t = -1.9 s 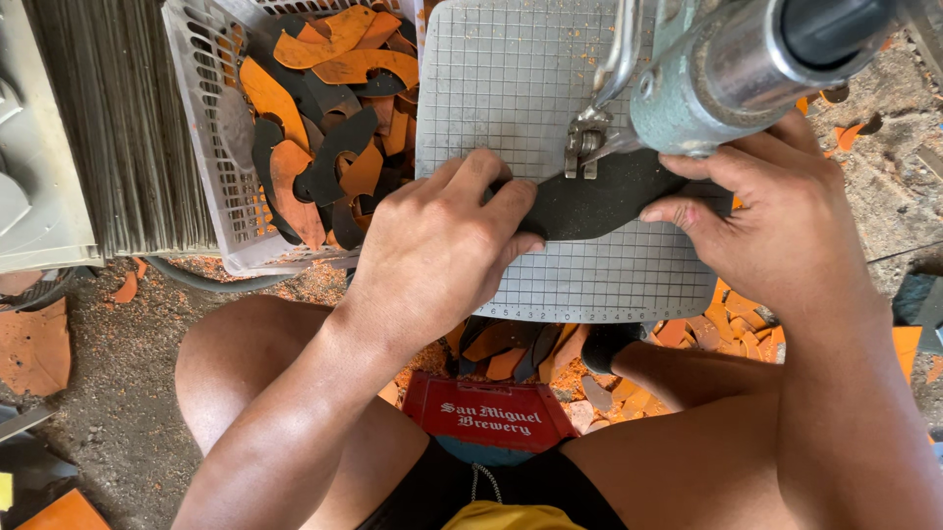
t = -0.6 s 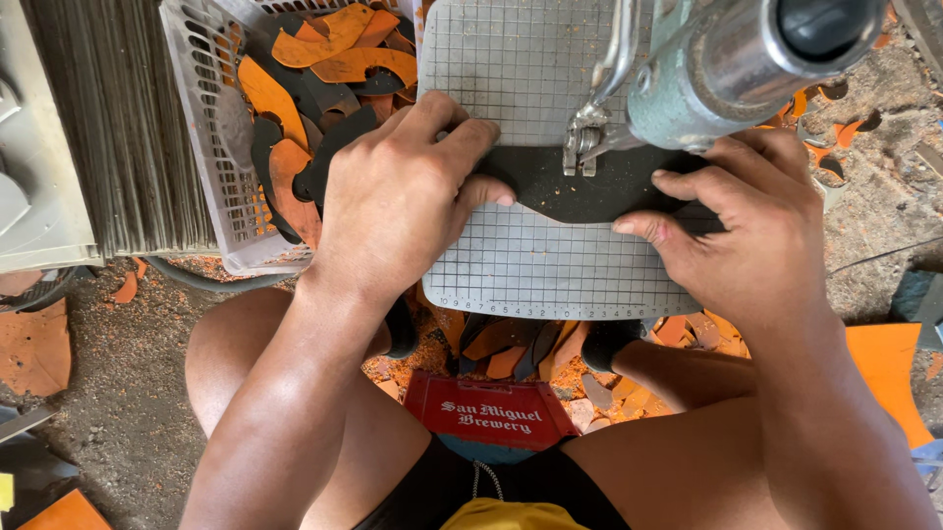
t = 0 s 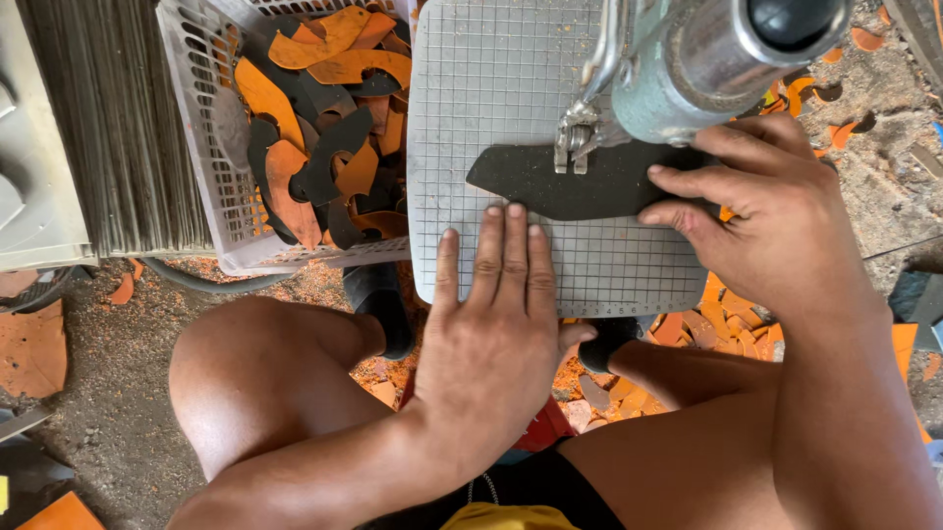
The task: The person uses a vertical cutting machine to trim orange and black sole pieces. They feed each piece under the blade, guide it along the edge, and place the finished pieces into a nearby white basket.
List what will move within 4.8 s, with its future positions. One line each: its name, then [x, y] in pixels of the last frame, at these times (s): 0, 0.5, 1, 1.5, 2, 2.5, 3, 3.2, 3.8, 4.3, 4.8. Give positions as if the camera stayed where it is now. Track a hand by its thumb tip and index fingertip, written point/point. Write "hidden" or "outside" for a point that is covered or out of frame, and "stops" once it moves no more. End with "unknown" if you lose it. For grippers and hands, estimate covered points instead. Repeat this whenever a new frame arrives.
curved black sole piece: [592, 183] [594, 179] [599, 179] [589, 180] [583, 177] [581, 173] [579, 164] [579, 155] [572, 136] [573, 128] [571, 116]
left hand: [593, 332]/[534, 227] [617, 326]/[531, 213] [625, 305]/[528, 193] [595, 256]/[516, 161] [574, 243]/[517, 143] [561, 209]/[519, 120] [547, 186]/[519, 101] [544, 174]/[526, 89] [562, 215]/[519, 154] [583, 234]/[528, 164] [572, 225]/[528, 142]
right hand: [663, 218]/[660, 171] [649, 227]/[653, 183] [619, 233]/[641, 188] [599, 240]/[626, 215] [618, 274]/[612, 224] [585, 277]/[598, 220] [565, 265]/[590, 211] [553, 258]/[579, 207] [585, 255]/[586, 196] [601, 225]/[608, 162] [593, 221]/[610, 164]

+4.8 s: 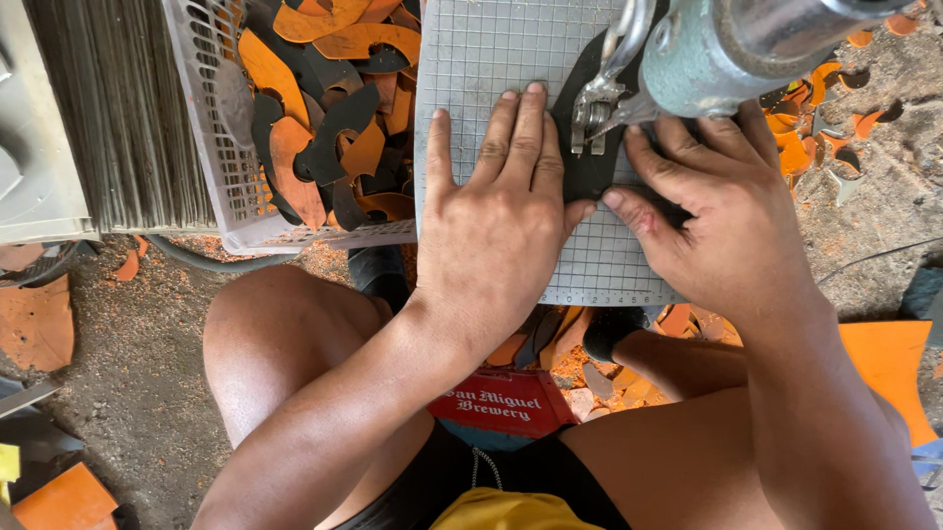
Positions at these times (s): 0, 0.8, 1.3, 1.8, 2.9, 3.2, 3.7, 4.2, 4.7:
curved black sole piece: [592, 91] [606, 76] [610, 67] [602, 56] [289, 31] [317, 84] hidden hidden hidden
left hand: [589, 209]/[545, 119] [561, 178]/[549, 79] [555, 159]/[563, 58] [554, 141]/[564, 37] [316, 56]/outside [333, 90]/[282, 67] [373, 111]/[332, 83] [392, 124]/[340, 83] [405, 108]/[353, 84]
right hand: [611, 205]/[632, 144] [619, 182]/[632, 131] [623, 177]/[635, 128] [621, 160]/[633, 118] [826, 121]/[872, 91] [618, 263]/[647, 241] [512, 328]/[530, 287] [498, 346]/[534, 303] [515, 337]/[509, 325]

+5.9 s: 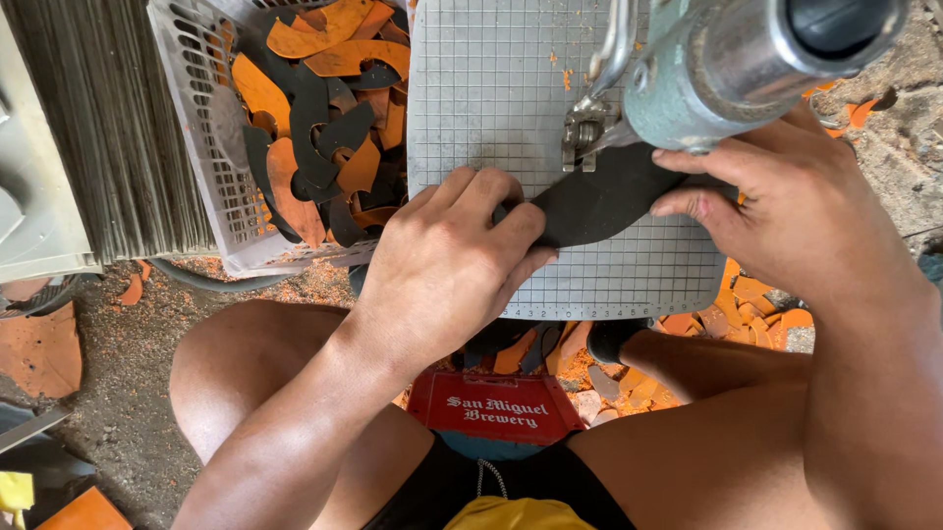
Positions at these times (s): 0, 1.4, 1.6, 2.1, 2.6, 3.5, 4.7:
curved black sole piece: [604, 196] [596, 184] [590, 181] [592, 174] [592, 169] [588, 172] [585, 154]
left hand: [547, 259]/[525, 229] [519, 217]/[491, 190] [510, 203]/[475, 169] [500, 165]/[455, 124] [494, 132]/[444, 88] [571, 241]/[519, 157] [548, 169]/[531, 85]
right hand: [677, 210]/[668, 159] [659, 205]/[657, 164] [641, 222]/[654, 171] [603, 230]/[644, 185] [583, 224]/[634, 199] [655, 258]/[644, 205] [557, 263]/[591, 200]

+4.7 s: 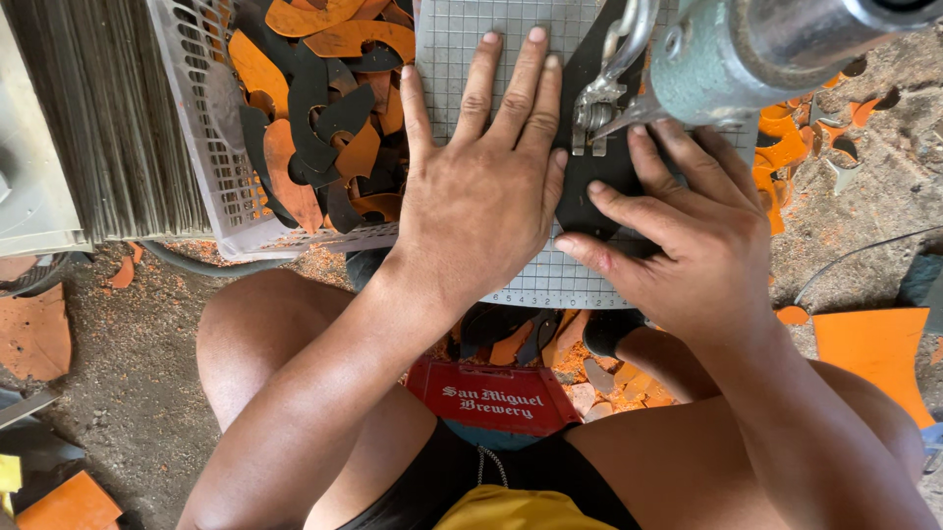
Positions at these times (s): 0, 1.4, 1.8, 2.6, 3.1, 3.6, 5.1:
curved black sole piece: [597, 140] [596, 106] [596, 95] [597, 83] [606, 75] [606, 64] outside
left hand: [558, 155]/[544, 67] [603, 241]/[537, 166] [586, 217]/[536, 152] [570, 192]/[534, 117] [557, 177]/[541, 95] [551, 157]/[546, 69] [491, 67]/[435, 0]
right hand: [564, 252]/[602, 188] [665, 209]/[639, 174] [642, 211]/[635, 174] [618, 186]/[626, 153] [614, 187]/[619, 152] [612, 180]/[622, 147] [637, 168]/[652, 153]

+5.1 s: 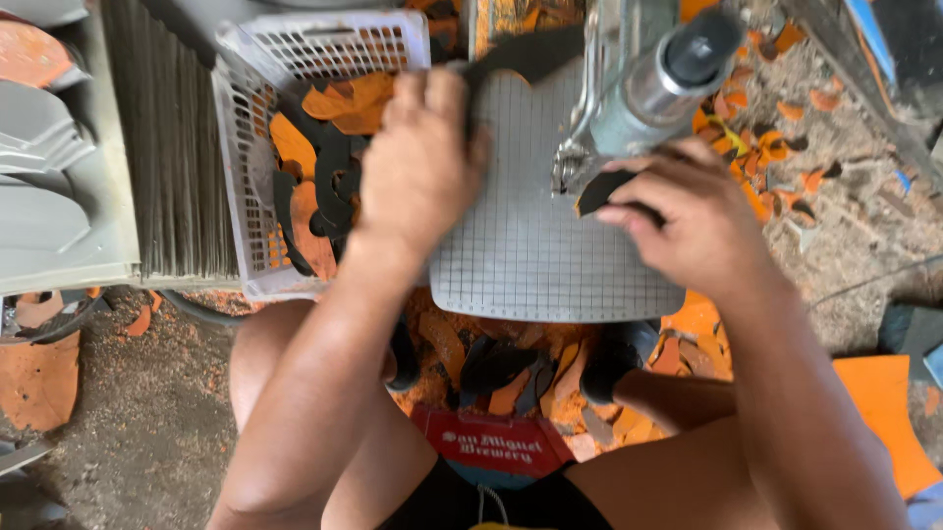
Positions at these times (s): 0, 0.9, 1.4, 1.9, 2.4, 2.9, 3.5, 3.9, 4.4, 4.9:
curved black sole piece: [523, 54] hidden hidden [349, 155] stops
curved black sole piece: hidden hidden [542, 412] [625, 249] [597, 222] [587, 219] [584, 215] [577, 209] [575, 202] [574, 200]
left hand: [487, 139]/[445, 92] [386, 217]/[333, 208] [403, 147]/[380, 151] [549, 306]/[538, 260] [548, 276]/[534, 223] [545, 273]/[531, 220] [532, 251]/[524, 202] [520, 234]/[507, 183] [508, 208]/[486, 160] [505, 177]/[477, 127]
right hand: [606, 214]/[616, 202] [490, 361]/[485, 339] [582, 434]/[553, 406] [667, 292]/[676, 239] [636, 252]/[643, 196] [626, 235]/[634, 185] [636, 228]/[630, 189] [594, 242]/[623, 197] [576, 243]/[620, 209] [562, 241]/[612, 225]

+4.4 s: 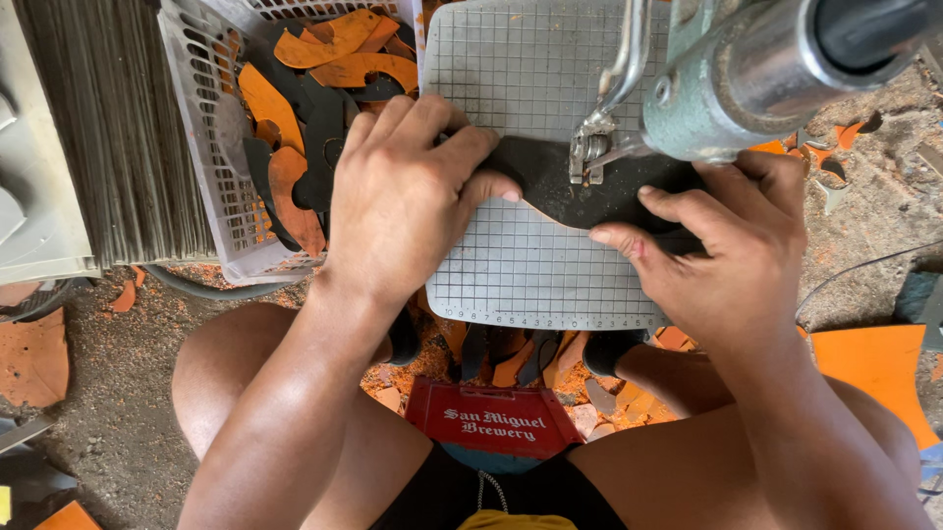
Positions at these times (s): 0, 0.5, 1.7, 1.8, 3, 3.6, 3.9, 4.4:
curved black sole piece: [597, 188] [595, 185] [601, 180] [601, 177] [600, 166] [594, 151] [594, 142] [596, 127]
left hand: [515, 195]/[488, 136] [512, 154]/[477, 91] [604, 255]/[535, 168] [602, 254]/[533, 164] [552, 168]/[554, 93] [552, 156]/[552, 76] [607, 286]/[534, 194] [595, 243]/[537, 189]
right hand: [595, 235]/[650, 197] [579, 233]/[640, 215] [622, 276]/[640, 218] [615, 275]/[636, 218] [552, 249]/[592, 212] [562, 252]/[594, 199] [638, 235]/[632, 200] [629, 225]/[629, 182]

